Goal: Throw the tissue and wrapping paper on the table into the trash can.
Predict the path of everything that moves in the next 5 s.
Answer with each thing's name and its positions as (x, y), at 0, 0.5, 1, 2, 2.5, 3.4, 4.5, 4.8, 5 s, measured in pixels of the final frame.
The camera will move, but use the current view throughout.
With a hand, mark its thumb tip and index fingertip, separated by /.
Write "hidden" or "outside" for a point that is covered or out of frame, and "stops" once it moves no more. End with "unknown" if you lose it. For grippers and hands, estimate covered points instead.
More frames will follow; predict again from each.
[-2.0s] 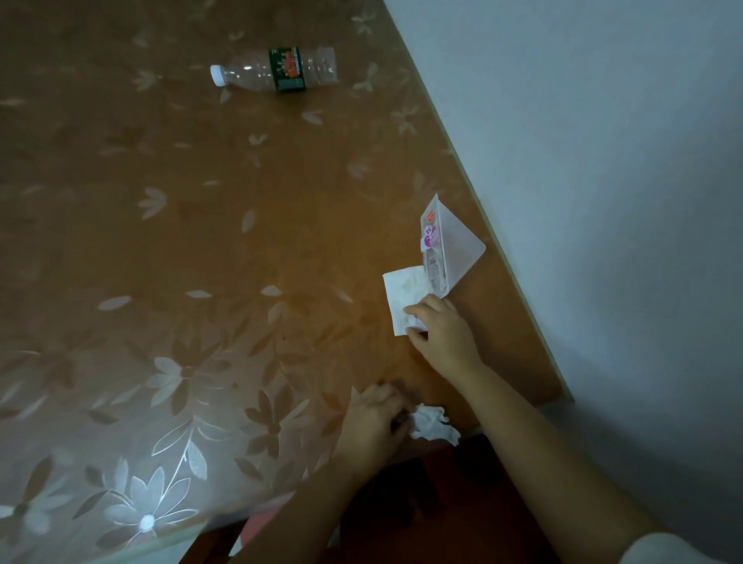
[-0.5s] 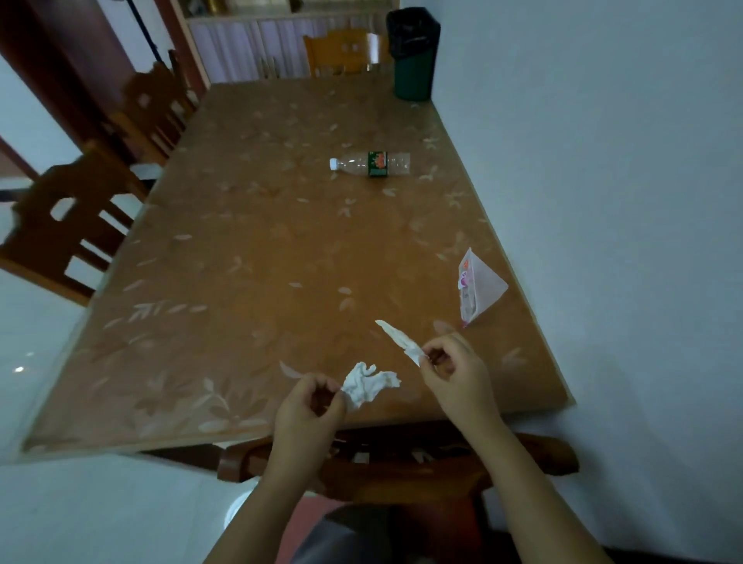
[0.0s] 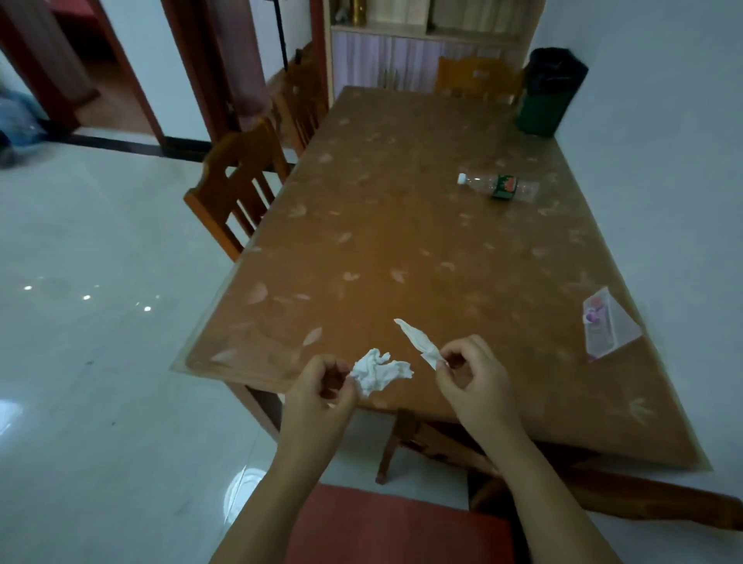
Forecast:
crumpled white tissue: (377, 371) outside outside (44, 93) (160, 64) (259, 22) (400, 25) (429, 26) (452, 28)
flat white wrapping paper: (420, 342) (72, 372) (38, 266) (88, 97) (186, 69) (274, 32) (401, 25) (425, 25) (448, 36)
left hand: (355, 378)/(355, 375) outside outside (41, 102)/(37, 96) (154, 69)/(151, 63) (257, 26)/(255, 20) (398, 27)/(397, 19) (429, 26)/(428, 22) (451, 26)/(451, 25)
right hand: (439, 365)/(439, 364) (88, 374)/(93, 375) (51, 264)/(52, 264) (92, 97)/(93, 97) (189, 69)/(191, 70) (276, 36)/(273, 30) (400, 26)/(401, 29) (425, 25)/(425, 30) (445, 41)/(447, 37)

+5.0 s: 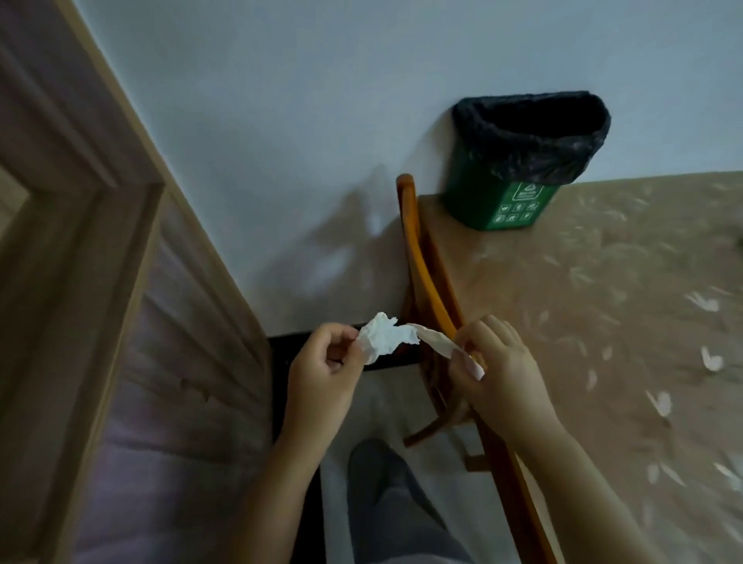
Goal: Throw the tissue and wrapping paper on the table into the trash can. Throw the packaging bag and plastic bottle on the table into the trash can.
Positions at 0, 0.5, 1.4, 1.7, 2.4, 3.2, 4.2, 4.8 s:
crumpled white tissue: (384, 336) (442, 176) (477, 92) (507, 88) hidden hidden hidden hidden
flat white wrapping paper: (445, 345) (500, 193) (529, 123) hidden hidden hidden hidden hidden
left hand: (368, 341)/(365, 337) (424, 177)/(428, 170) (465, 93)/(466, 84) (496, 90)/(496, 81) (515, 190)/(531, 178) (628, 458)/(639, 470) unknown
right hand: (458, 355)/(459, 349) (513, 207)/(516, 197) (554, 119)/(564, 110) (562, 154)/(575, 139) (555, 245)/(579, 237) outside unknown

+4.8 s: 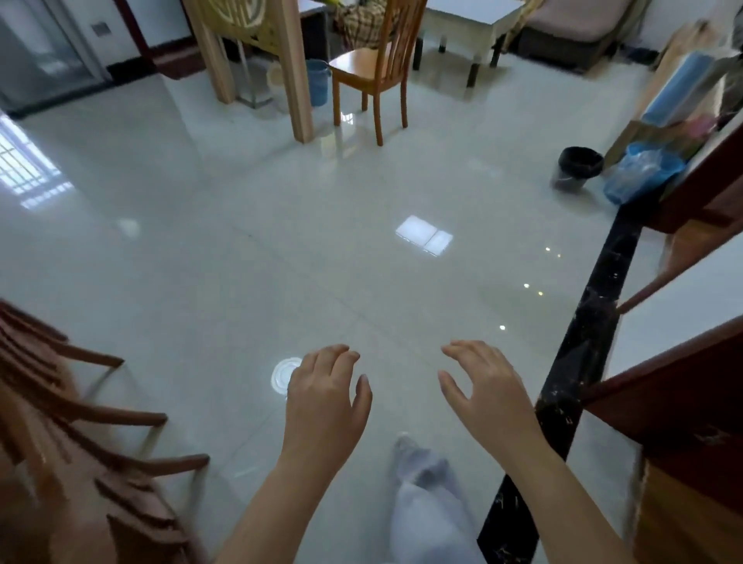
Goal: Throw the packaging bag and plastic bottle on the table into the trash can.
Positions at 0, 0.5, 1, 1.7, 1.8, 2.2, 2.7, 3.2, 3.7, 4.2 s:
left hand: (358, 374)/(354, 362) (295, 194)/(288, 197) (117, 146)/(115, 158) outside outside outside outside outside outside outside
right hand: (443, 369)/(442, 353) (345, 183)/(342, 170) (172, 120)/(170, 118) (33, 69)/(23, 62) (11, 56)/outside outside outside outside outside outside

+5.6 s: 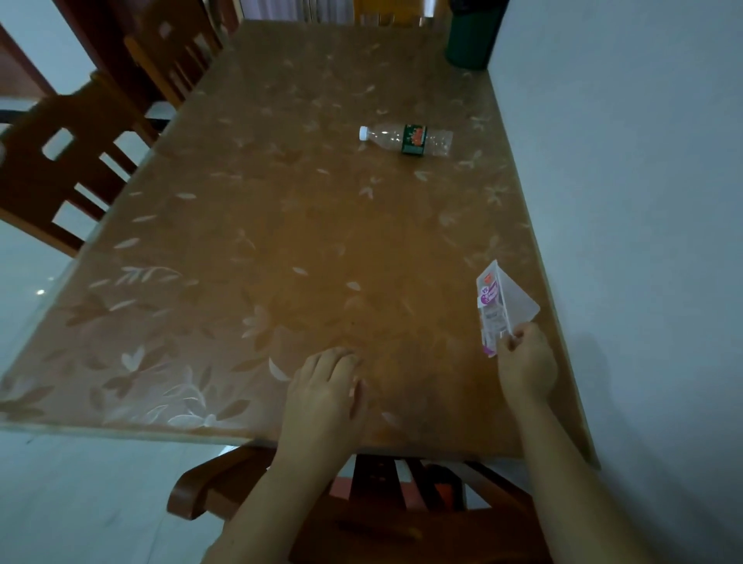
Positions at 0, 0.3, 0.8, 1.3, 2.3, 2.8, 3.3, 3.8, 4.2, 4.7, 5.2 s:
clear triangular packaging with pink label: (503, 306) (446, 309) (139, 347) outside outside outside (42, 3) (135, 8) (185, 35) (266, 102) (318, 147)
left hand: (360, 384)/(360, 363) (317, 386)/(318, 365) outside/(0, 439) outside outside outside (12, 21)/(23, 21) (121, 5)/(134, 7) (182, 6)/(200, 19) (257, 68)/(271, 79) (323, 124)/(336, 123)
right hand: (501, 334)/(514, 336) (462, 336)/(472, 336) (185, 363)/(176, 365) outside outside outside (35, 11)/(29, 6) (120, 23)/(102, 10) (162, 46)/(153, 40) (241, 114)/(237, 114) (287, 159)/(285, 158)

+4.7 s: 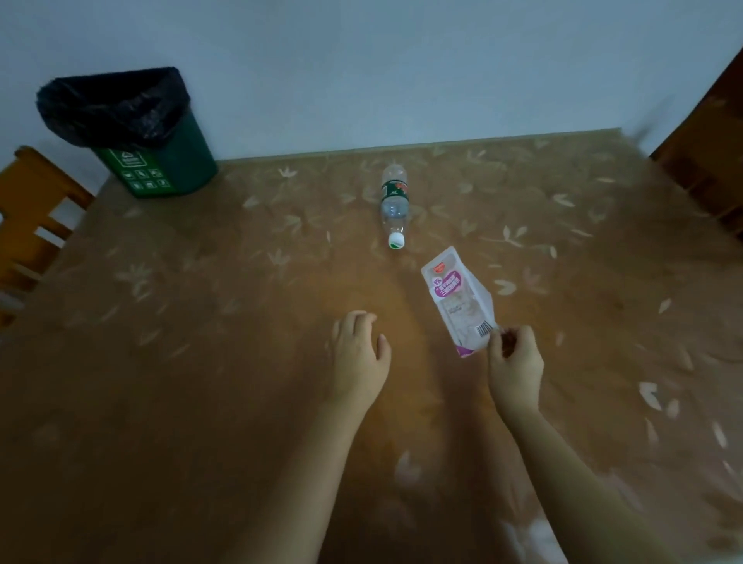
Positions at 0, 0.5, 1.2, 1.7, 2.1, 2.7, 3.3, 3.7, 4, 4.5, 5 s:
clear triangular packaging with pink label: (460, 301) (462, 256) (464, 258) (466, 258) (461, 283) (271, 381) outside outside outside outside outside
clear plastic bottle with green label: (395, 203) (395, 203) (395, 203) (394, 251) (352, 294) (175, 401) outside hidden outside outside outside
left hand: (380, 335)/(374, 325) (400, 279)/(390, 267) (408, 240)/(394, 233) (398, 292)/(385, 285) (356, 351)/(339, 340) (179, 519)/(137, 518) unknown
right hand: (495, 331)/(496, 338) (486, 302)/(486, 302) (485, 302)/(485, 305) (485, 300)/(485, 305) (480, 327)/(482, 328) (343, 400)/(354, 409) outside outside outside outside outside

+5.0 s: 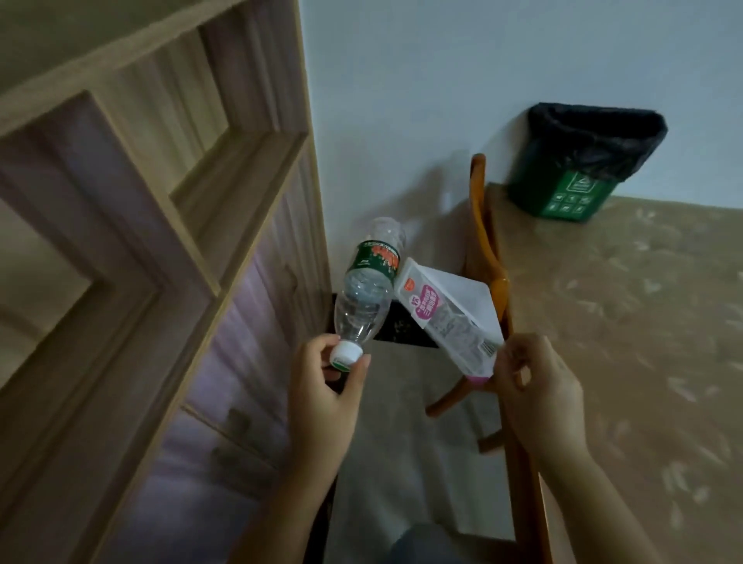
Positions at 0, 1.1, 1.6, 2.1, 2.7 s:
clear triangular packaging with pink label: (452, 316) (563, 82) (587, 35) (566, 50) hidden
clear plastic bottle with green label: (368, 287) (518, 70) (534, 40) (542, 38) (599, 89)
left hand: (367, 355)/(343, 339) (495, 106)/(484, 96) (510, 74)/(502, 62) (516, 73)/(509, 64) (580, 101)/(577, 94)
right hand: (501, 360)/(507, 358) (586, 166)/(591, 156) (633, 104)/(632, 101) (634, 107)/(646, 97) (622, 154)/(643, 147)

